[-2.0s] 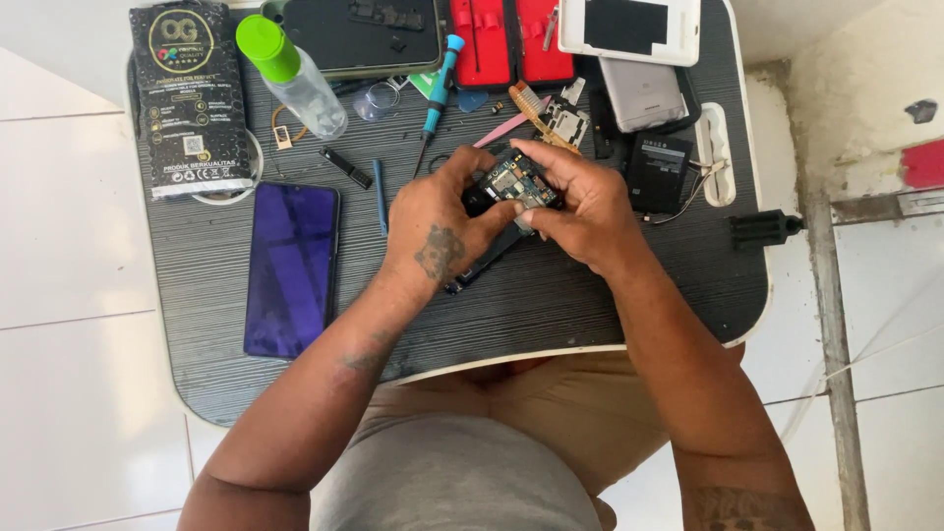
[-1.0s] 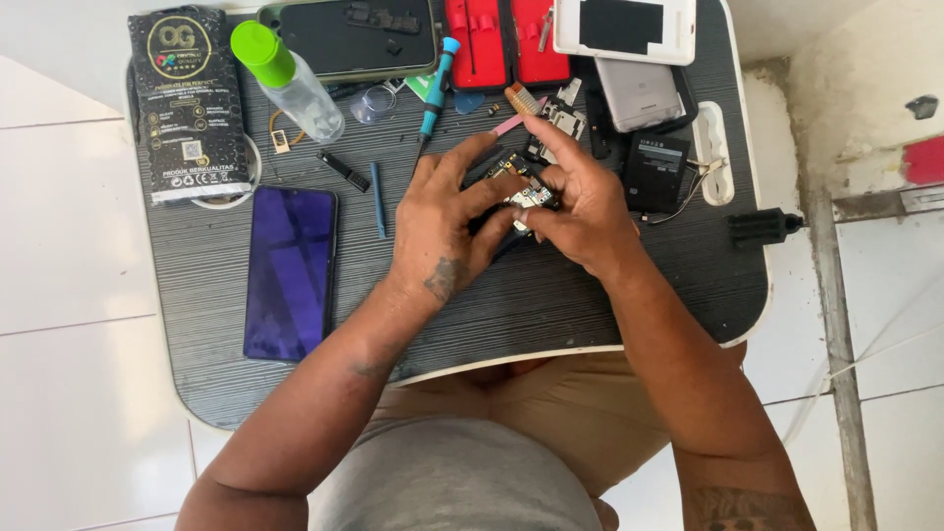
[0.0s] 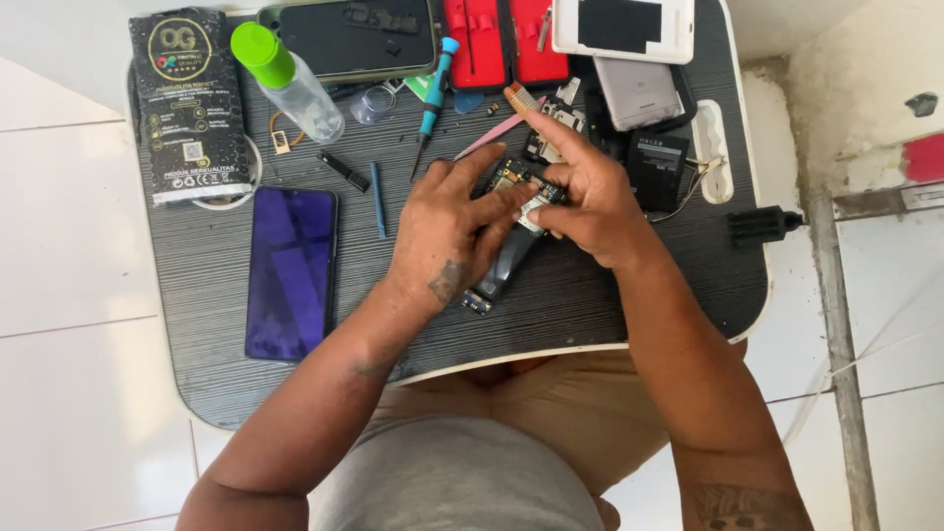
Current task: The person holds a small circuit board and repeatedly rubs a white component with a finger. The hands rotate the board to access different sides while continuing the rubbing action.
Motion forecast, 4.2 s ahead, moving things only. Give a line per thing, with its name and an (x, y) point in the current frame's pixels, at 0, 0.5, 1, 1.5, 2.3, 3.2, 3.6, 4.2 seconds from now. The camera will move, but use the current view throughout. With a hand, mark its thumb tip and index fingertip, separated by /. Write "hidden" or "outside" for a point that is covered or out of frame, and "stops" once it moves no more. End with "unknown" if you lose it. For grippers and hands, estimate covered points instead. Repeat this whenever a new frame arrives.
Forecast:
opened black phone with exposed circuit board: (506, 239) (508, 271) (511, 273) (505, 273) (505, 257) (516, 251) stops
left hand: (516, 208)/(531, 190) (531, 209)/(534, 189) (521, 210)/(518, 157) (518, 212)/(515, 156) (492, 196)/(481, 140) (500, 195)/(486, 133) stops
right hand: (527, 216)/(526, 108) (527, 243)/(500, 131) (529, 243)/(505, 134) (525, 245)/(503, 142) (518, 228)/(511, 129) (524, 213)/(519, 123) stops

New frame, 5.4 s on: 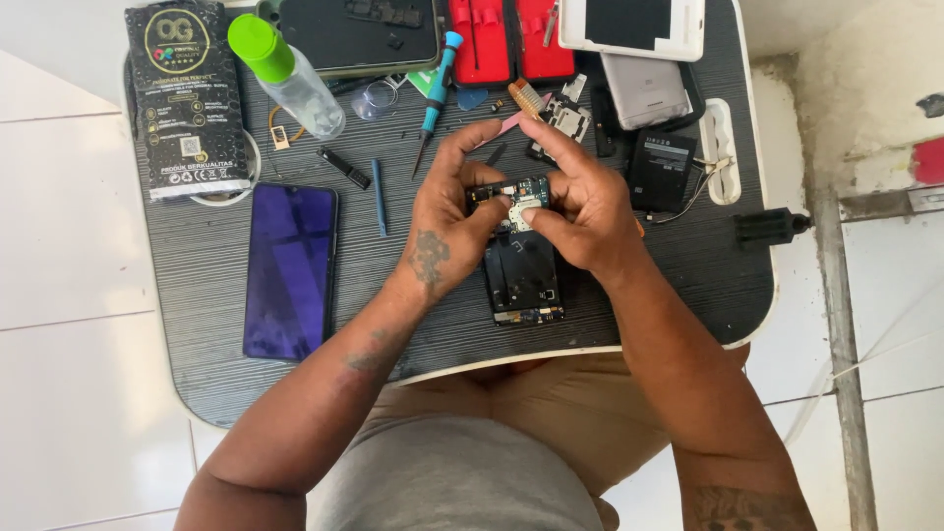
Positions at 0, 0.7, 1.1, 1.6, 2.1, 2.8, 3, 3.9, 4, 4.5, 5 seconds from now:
left hand: (500, 201)/(494, 123) (493, 200)/(492, 123) (506, 206)/(497, 120) (513, 209)/(505, 130) (513, 198)/(525, 159) (520, 200)/(525, 166) (518, 204)/(519, 176) (519, 202)/(524, 173) (518, 201)/(520, 186) (516, 204)/(521, 180) (516, 192)/(519, 178)

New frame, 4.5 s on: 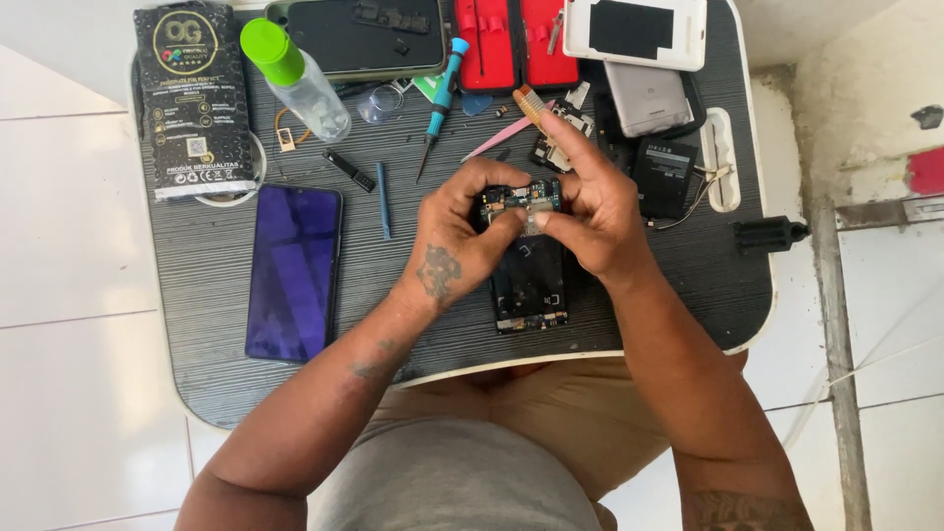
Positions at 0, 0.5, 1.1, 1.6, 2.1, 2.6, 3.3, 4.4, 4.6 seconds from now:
left hand: (521, 209)/(526, 185) (521, 198)/(524, 184) (514, 188)/(519, 175) (515, 192)/(523, 178) (512, 190)/(521, 175) (515, 200)/(522, 177) stops

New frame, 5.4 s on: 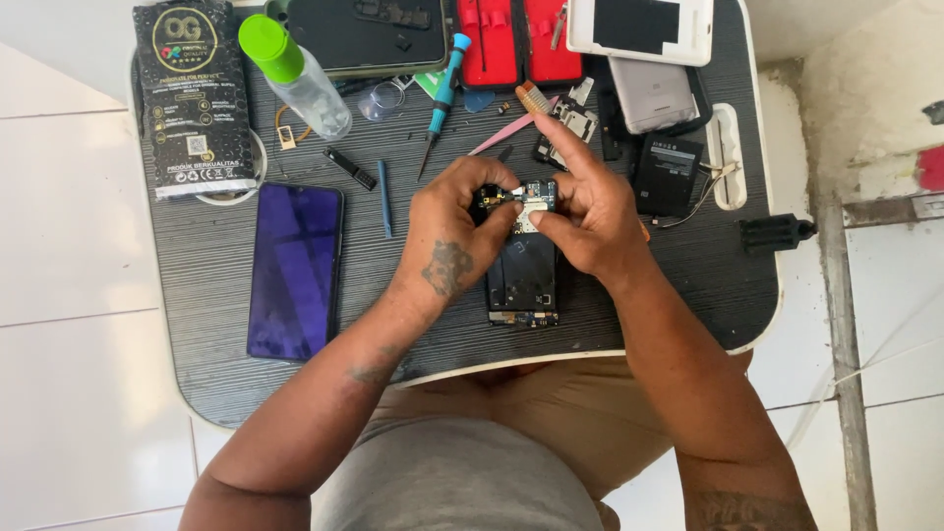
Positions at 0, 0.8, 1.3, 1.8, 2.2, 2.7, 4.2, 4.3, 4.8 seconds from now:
left hand: (517, 204)/(514, 182) (510, 196)/(518, 182) (513, 193)/(521, 181) (514, 189)/(519, 181) (515, 191)/(516, 179) (518, 188)/(512, 185) (512, 201)/(517, 159) (513, 200)/(515, 154) (509, 204)/(510, 144)

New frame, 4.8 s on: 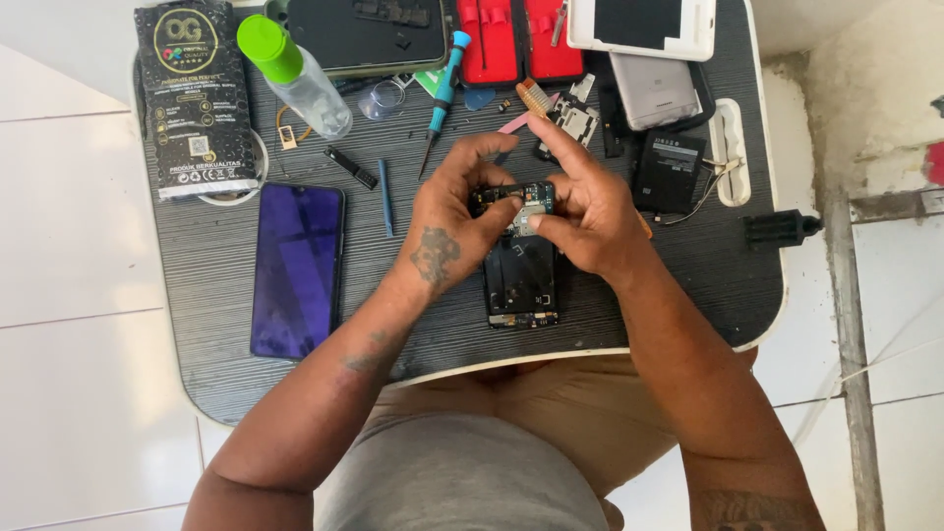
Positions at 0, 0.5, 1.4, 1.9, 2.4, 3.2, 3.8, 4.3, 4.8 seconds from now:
left hand: (509, 202)/(510, 141) (509, 204)/(505, 129) (505, 206)/(501, 124) (508, 204)/(517, 150) (517, 192)/(516, 188) (516, 192)/(517, 186) (517, 193)/(510, 184) stops

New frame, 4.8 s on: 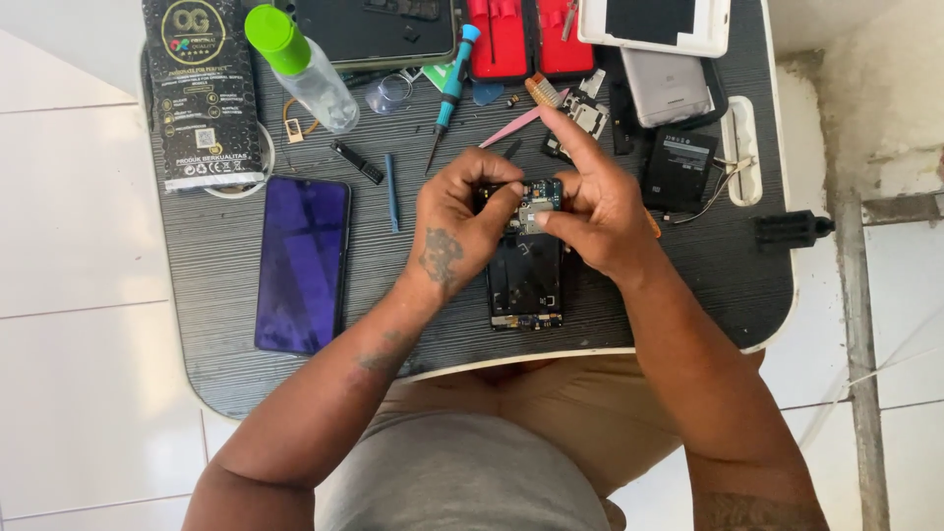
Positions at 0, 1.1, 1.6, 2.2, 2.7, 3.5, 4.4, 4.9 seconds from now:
left hand: (512, 180)/(518, 173) (519, 196)/(523, 177) (521, 201)/(525, 178) (522, 203)/(524, 161) (517, 198)/(526, 167) (519, 208)/(528, 151) (529, 195)/(531, 182) (526, 190)/(531, 179)

